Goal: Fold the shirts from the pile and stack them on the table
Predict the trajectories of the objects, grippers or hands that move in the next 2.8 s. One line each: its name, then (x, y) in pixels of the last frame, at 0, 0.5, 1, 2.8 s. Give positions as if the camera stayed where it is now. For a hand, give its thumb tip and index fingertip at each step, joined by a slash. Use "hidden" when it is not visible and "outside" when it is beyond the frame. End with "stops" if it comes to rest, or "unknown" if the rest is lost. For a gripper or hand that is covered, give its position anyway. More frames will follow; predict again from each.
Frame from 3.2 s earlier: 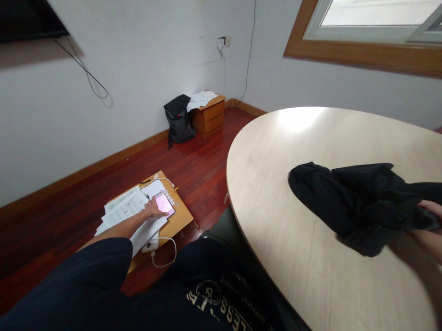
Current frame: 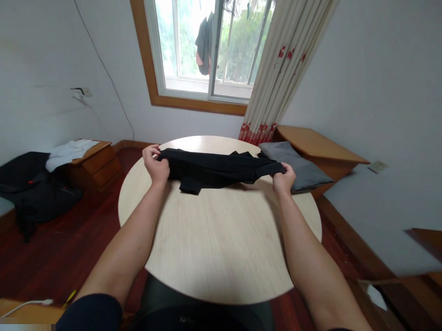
black shirt: (218, 169) (213, 180) (191, 142) (155, 164)
left hand: (162, 154)/(156, 153) (204, 185)/(197, 160) (183, 152)/(178, 136) (203, 178)/(196, 162)
right hand: (276, 165)/(279, 163) (238, 183)/(239, 171) (255, 164)/(255, 154) unknown

